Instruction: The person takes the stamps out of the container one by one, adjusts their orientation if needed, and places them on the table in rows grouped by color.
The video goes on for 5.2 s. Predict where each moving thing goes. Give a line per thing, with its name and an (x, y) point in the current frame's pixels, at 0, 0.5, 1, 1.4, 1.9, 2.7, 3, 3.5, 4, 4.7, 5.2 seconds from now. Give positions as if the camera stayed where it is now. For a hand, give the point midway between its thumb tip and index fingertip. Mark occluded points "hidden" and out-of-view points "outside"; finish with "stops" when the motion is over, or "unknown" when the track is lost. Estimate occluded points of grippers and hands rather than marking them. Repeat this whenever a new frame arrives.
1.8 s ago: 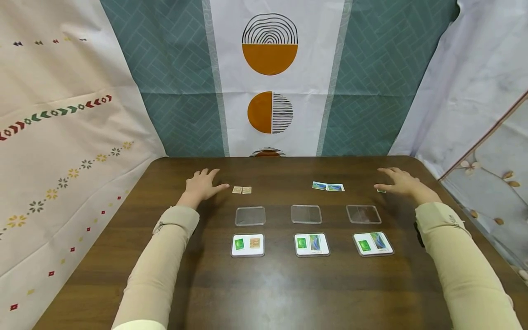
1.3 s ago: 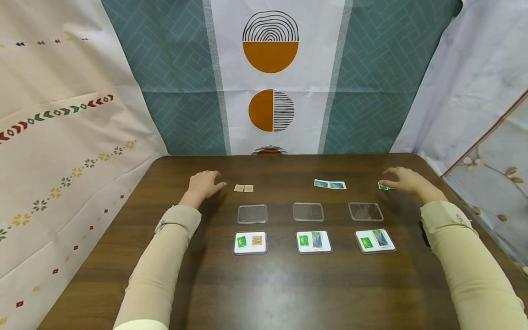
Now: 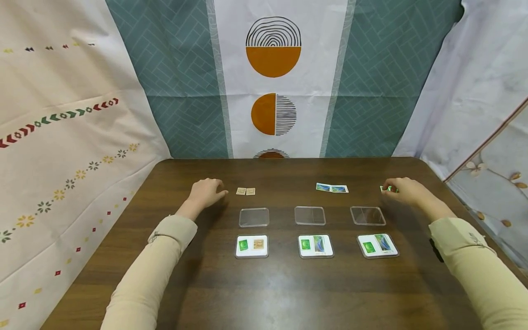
left hand: (222, 190) (222, 195) (227, 204) (227, 211) (229, 222) (233, 245) (233, 248) (235, 249) stops
right hand: (382, 193) (380, 197) (371, 202) (362, 207) (348, 214) (318, 251) (308, 263) (289, 260) (263, 254) (248, 247) (242, 247)

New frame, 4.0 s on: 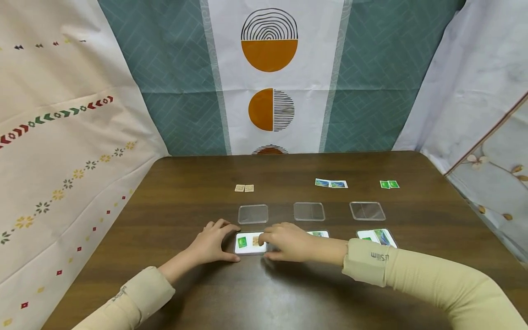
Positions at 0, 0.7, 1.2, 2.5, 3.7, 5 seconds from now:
green postage stamp: (242, 242) (242, 242) (243, 241) (242, 242) (241, 242) (261, 239)
right hand: (261, 252) (247, 245) (241, 244) (241, 242) (242, 238) (260, 234)

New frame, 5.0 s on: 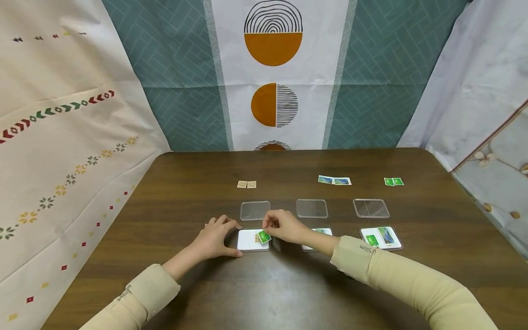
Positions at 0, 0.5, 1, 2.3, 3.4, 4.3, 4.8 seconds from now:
green postage stamp: (264, 237) (280, 231) (295, 225) (326, 205) (363, 185) (376, 174) (377, 178)
right hand: (263, 231) (280, 227) (295, 222) (327, 202) (364, 182) (378, 171) (378, 173)

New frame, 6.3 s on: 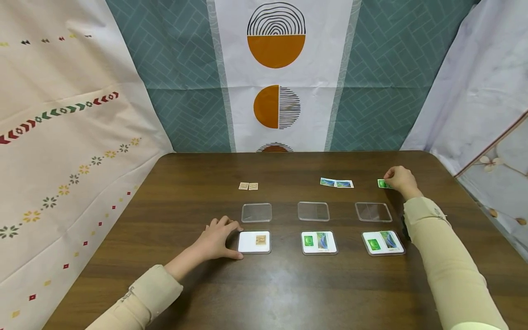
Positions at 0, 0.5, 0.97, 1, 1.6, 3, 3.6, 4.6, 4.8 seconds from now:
right hand: (385, 180) (385, 179) (386, 180) (386, 180) (380, 183) (367, 188) (349, 195) (312, 217) (305, 220)

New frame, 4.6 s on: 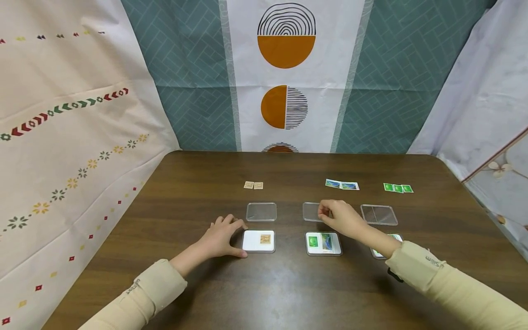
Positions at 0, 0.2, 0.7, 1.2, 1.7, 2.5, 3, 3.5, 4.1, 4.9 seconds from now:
tan postage stamp: (265, 239) (265, 239) (265, 239) (265, 239) (266, 239) (267, 239) (264, 240) (265, 236) (267, 223) (268, 200)
right hand: (318, 217) (311, 220) (290, 229) (271, 236) (267, 241) (266, 241) (265, 237) (263, 234) (266, 220) (267, 198)

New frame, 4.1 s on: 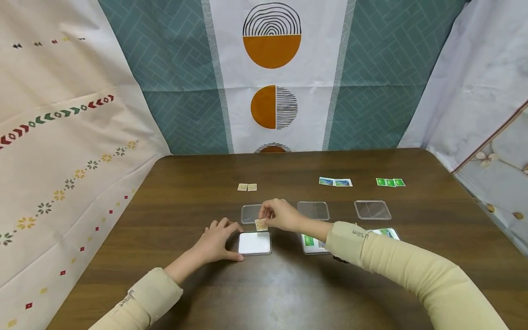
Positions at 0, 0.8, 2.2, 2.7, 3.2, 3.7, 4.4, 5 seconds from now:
tan postage stamp: (261, 225) (261, 202) (264, 178) (262, 184) stops
right hand: (260, 222) (260, 200) (262, 177) (260, 182) (260, 183) (259, 184) (265, 179) (270, 178)

